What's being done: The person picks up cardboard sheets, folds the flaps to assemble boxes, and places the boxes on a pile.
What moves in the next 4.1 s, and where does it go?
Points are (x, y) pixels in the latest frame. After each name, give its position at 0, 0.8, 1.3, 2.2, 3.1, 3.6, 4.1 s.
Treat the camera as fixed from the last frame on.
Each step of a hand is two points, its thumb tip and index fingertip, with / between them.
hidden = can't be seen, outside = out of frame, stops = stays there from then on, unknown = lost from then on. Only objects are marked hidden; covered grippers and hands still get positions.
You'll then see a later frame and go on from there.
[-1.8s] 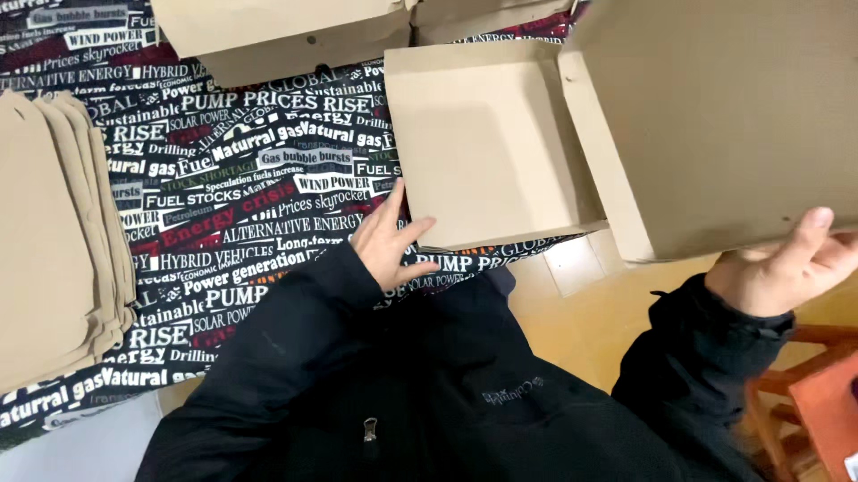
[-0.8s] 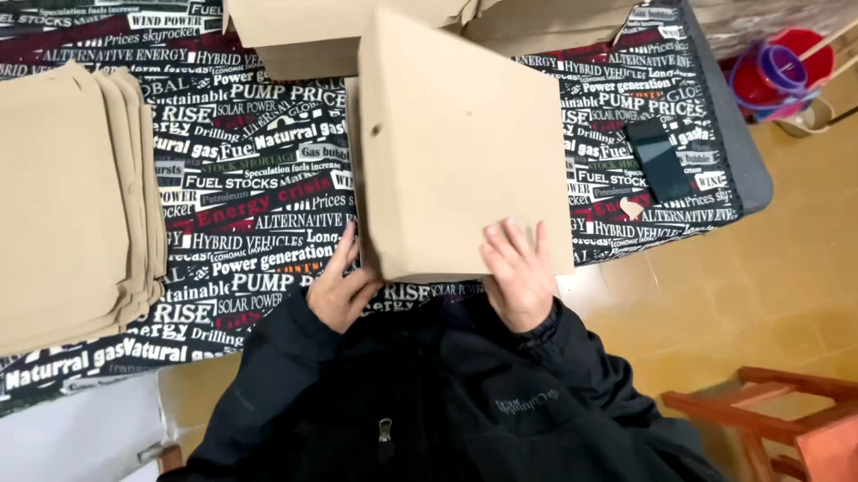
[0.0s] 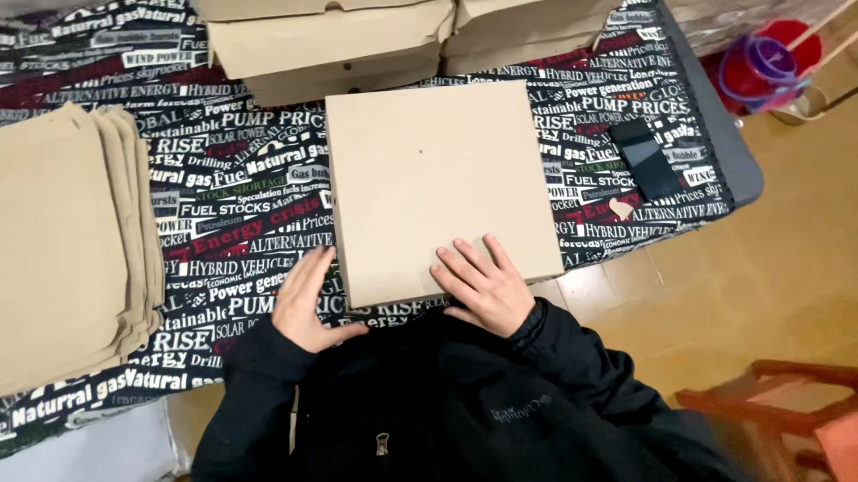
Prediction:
brown cardboard box lid: (440, 190) (440, 181) (433, 179) (413, 204) (425, 192) (404, 204) (397, 218)
left hand: (369, 334)/(331, 250) (360, 92)/(343, 107) (345, 82)/(334, 99) (289, 93)/(284, 86) (296, 116)/(301, 103) (291, 117)/(309, 120) (295, 132)/(310, 132)
right hand: (439, 308)/(432, 268) (529, 202)/(544, 186) (527, 200)/(537, 193) (532, 225)/(538, 213) (532, 201)/(530, 169) (492, 111)/(474, 110) (479, 116)/(488, 109)

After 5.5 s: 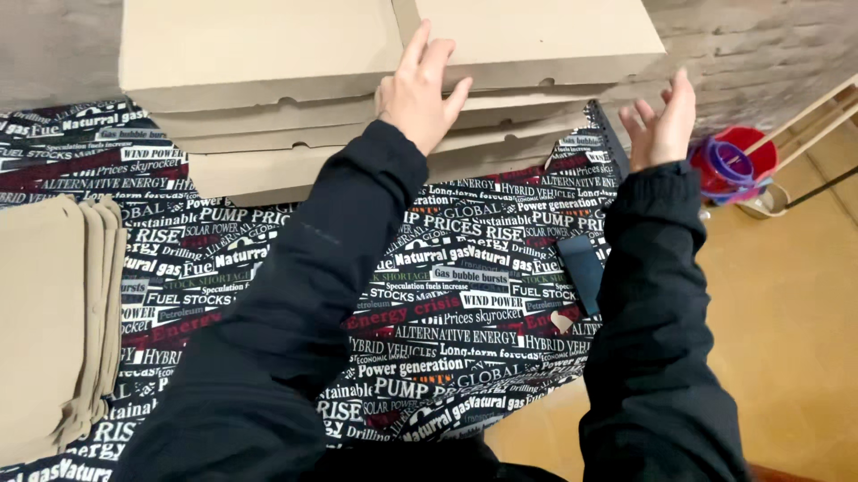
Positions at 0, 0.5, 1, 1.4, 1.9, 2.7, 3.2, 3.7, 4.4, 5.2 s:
brown cardboard box lid: (530, 27) (459, 3) (459, 3) (459, 3) (459, 3) hidden hidden hidden hidden hidden
brown cardboard sheet folding into a box base: (37, 321) (37, 321) (37, 321) outside outside (257, 363) (390, 295) (398, 285) (344, 292) (424, 276)
left hand: (467, 80)/(451, 54) (438, 187)/(427, 151) (52, 435)/(11, 421) (80, 426)/(57, 425) (86, 395)/(75, 395) outside (263, 473)/(252, 465) (294, 428)/(291, 426) (203, 405)/(194, 397) (355, 458)/(353, 436)
right hand: (684, 72)/(678, 73) (476, 302)/(471, 278) (431, 328)/(429, 316) (423, 332)/(422, 318) (425, 330)/(422, 316) (320, 422)/(293, 412) (395, 423)/(390, 416) (369, 415)/(363, 410) (438, 401)/(426, 382) (394, 407)/(401, 401)

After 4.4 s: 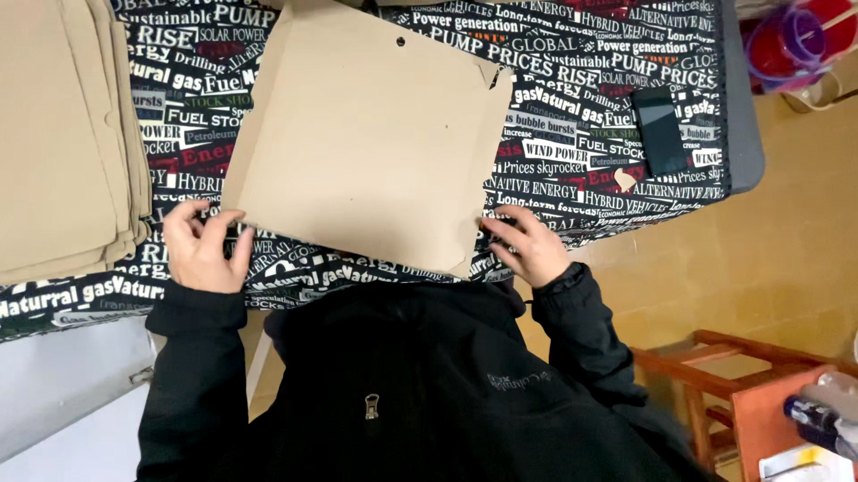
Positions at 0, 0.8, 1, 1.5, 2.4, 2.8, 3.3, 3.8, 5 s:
brown cardboard sheet folding into a box base: (371, 138) (466, 123) (457, 120) (452, 113) (386, 128) stops
left hand: (248, 223)/(238, 212) (418, 282)/(413, 263) (393, 247)/(384, 247) (389, 234)/(390, 226) (466, 269)/(448, 263) (464, 260)/(445, 262) (467, 259)/(449, 261) (475, 262)/(454, 255) (281, 210)/(259, 176)
right hand: (495, 241)/(486, 219) (456, 239)/(462, 234) (433, 236)/(438, 232) (419, 241)/(413, 227) (471, 234)/(473, 232) (467, 233)/(471, 230) (468, 231)/(471, 229) (472, 235)/(469, 223) (534, 75)/(529, 74)

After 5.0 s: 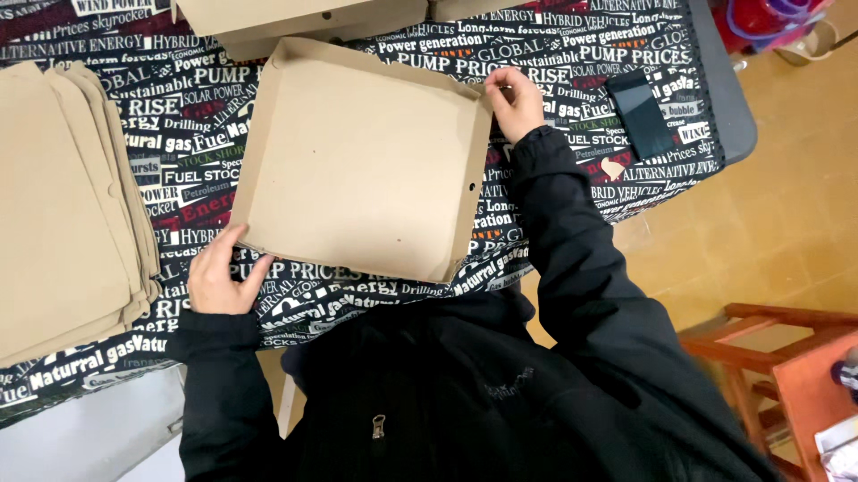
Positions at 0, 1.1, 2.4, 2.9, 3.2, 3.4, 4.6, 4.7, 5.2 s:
brown cardboard sheet folding into a box base: (362, 161) (438, 156) (474, 144) stops
brown cardboard sheet folding into a box lid: (47, 208) outside (182, 287) (198, 259) (189, 261) (170, 264) (167, 255) (177, 254) (180, 234)
left hand: (268, 256)/(242, 227) (105, 275)/(55, 294) (282, 399)/(254, 354) (140, 379)/(116, 345) (144, 360)/(133, 353) (143, 349)/(127, 348) (136, 349)/(131, 347) (153, 344)/(151, 341) (173, 339)/(170, 332)
right hand: (492, 85)/(486, 85) (432, 265)/(427, 246) (341, 227)/(339, 194) (341, 228)/(347, 185) (332, 245)/(330, 199) (303, 346)/(278, 301) (310, 310)/(309, 306) (310, 310)/(312, 306) (302, 314)/(301, 309)

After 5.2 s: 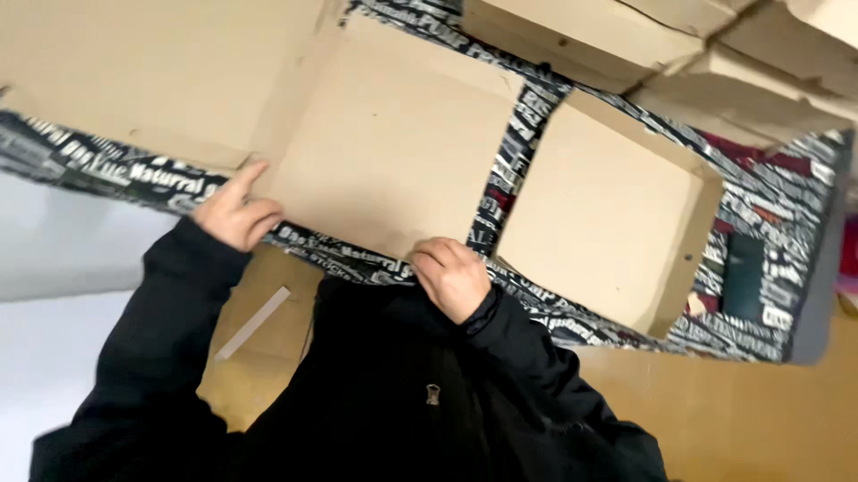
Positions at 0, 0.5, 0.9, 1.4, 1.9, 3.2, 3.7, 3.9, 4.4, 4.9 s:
brown cardboard sheet folding into a box base: (609, 212) (609, 212) (609, 212) (593, 212) (609, 213) (633, 241) hidden hidden hidden hidden
brown cardboard sheet folding into a box lid: (382, 141) (410, 159) (566, 148) (818, 327) outside (609, 228) (642, 225) (619, 225) (619, 234) (608, 227)
left hand: (278, 213)/(280, 206) (223, 242)/(232, 234) (389, 236)/(415, 248) (551, 285)/(565, 243) (507, 260)/(502, 256) (506, 263)/(511, 252) (520, 252)/(507, 249) (516, 251)/(499, 248) (505, 286)/(495, 256) (498, 284)/(480, 268)
right hand: (409, 264)/(411, 259) (519, 308)/(533, 276) (606, 362)/(613, 310) (802, 437)/outside (763, 420)/outside (604, 313)/(649, 292) (669, 349)/(683, 343) (667, 334)/(670, 326) (677, 349)/(694, 337) (676, 345)/(656, 324)

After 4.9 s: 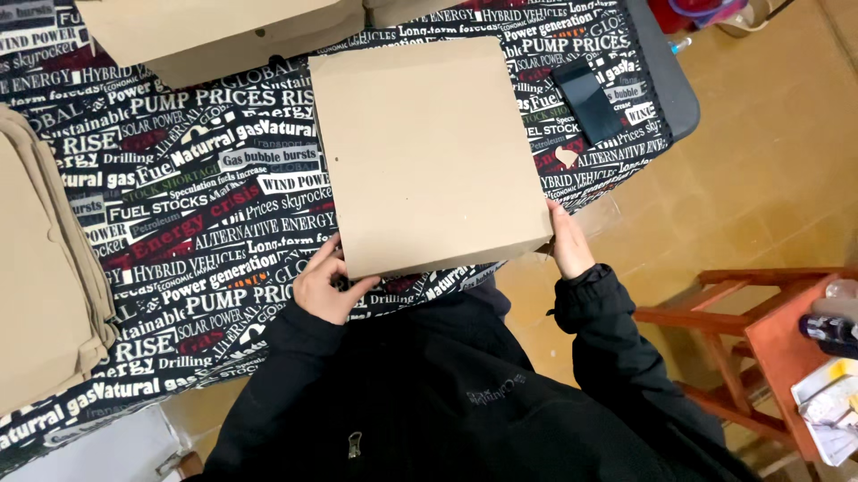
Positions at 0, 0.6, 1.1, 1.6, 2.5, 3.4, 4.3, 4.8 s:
brown cardboard sheet folding into a box lid: (429, 155) (438, 158) (443, 156) (445, 154) (433, 152) (377, 124) outside outside
left hand: (376, 278)/(350, 277) (383, 276)/(368, 280) (393, 275)/(369, 279) (389, 271)/(366, 276) (365, 273)/(355, 280) (164, 27)/(166, 0) outside outside
right hand: (560, 205)/(541, 197) (567, 212)/(569, 210) (573, 207)/(586, 201) (567, 210)/(586, 197) (535, 211)/(540, 203) (535, 211)/(544, 175) outside outside

